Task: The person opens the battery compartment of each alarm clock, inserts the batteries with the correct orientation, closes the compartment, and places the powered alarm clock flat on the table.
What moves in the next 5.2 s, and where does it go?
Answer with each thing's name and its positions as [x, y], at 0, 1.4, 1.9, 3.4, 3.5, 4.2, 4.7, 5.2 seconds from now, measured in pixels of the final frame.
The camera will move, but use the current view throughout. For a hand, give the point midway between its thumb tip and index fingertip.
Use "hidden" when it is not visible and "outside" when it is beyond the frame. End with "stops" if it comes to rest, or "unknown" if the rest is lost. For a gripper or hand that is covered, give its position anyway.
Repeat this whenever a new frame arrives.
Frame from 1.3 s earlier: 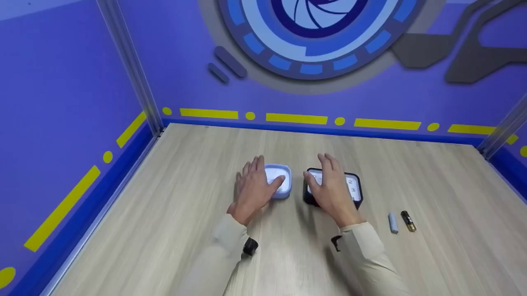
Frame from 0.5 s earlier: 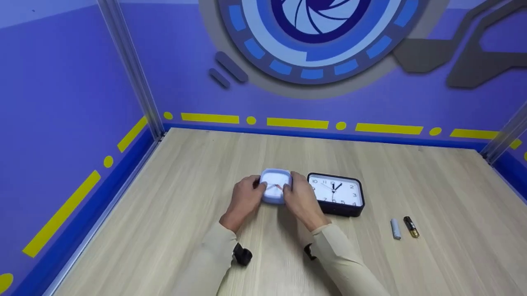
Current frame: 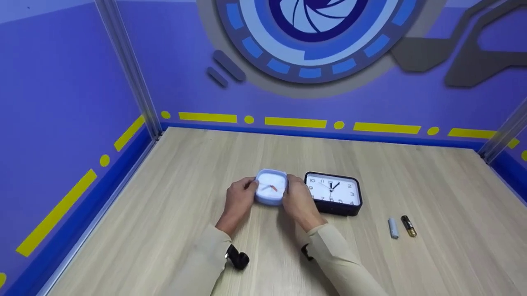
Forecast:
light blue alarm clock: [271, 187] [272, 209] [284, 222] [285, 224] [285, 224] [285, 225] [286, 224] [290, 222]
left hand: [261, 183] [259, 204] [271, 214] stops
right hand: [290, 184] [291, 206] [304, 221] stops

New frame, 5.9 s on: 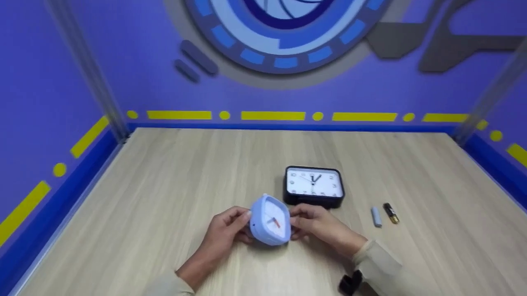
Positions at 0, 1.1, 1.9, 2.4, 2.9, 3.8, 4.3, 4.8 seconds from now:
light blue alarm clock: [271, 220] [273, 223] [273, 224] [272, 223] [272, 227] [272, 233] stops
light blue battery cover: hidden hidden [262, 210] [263, 208] [269, 210] [271, 216] [269, 219] hidden
left hand: [257, 216] [265, 220] [264, 221] [262, 219] [263, 221] [264, 223] stops
right hand: [290, 220] [285, 221] [285, 216] [291, 214] [289, 218] [289, 222] [277, 232] [274, 240]

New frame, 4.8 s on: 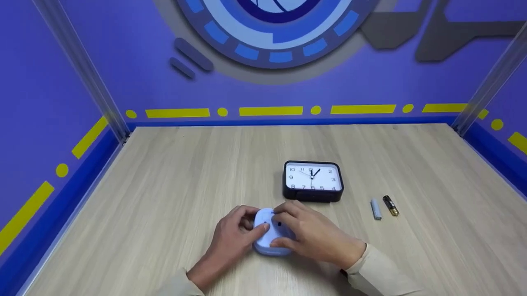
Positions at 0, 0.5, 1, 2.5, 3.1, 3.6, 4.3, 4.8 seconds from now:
light blue alarm clock: [273, 231] [273, 231] [273, 231] [271, 231] [273, 225] [274, 222] stops
light blue battery cover: hidden hidden hidden hidden hidden hidden [289, 220] [283, 230]
right hand: [274, 234] [275, 234] [276, 235] [283, 224] [288, 226] [289, 226] [291, 223] [290, 231]

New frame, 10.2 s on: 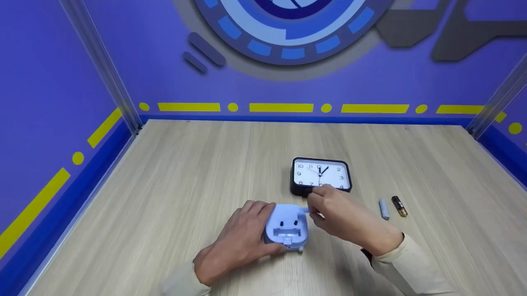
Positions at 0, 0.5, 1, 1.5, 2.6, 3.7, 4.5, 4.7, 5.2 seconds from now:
light blue battery cover: [308, 211] [314, 211] [318, 211] [319, 215] [320, 216] hidden hidden hidden hidden
right hand: [316, 215] [323, 214] [327, 214] [327, 216] [326, 219] [298, 220] [292, 230] stops

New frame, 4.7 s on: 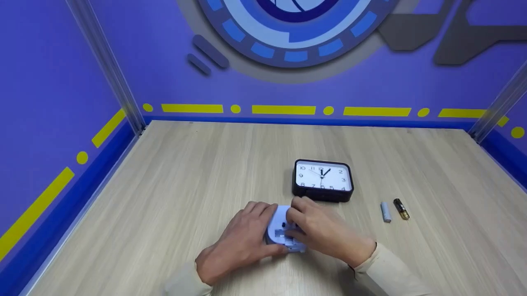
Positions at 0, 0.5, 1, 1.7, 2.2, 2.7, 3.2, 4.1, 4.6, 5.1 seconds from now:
right hand: [292, 231] [291, 231] [290, 230] [290, 231] [291, 230] [317, 208] [353, 200] [389, 209] stops

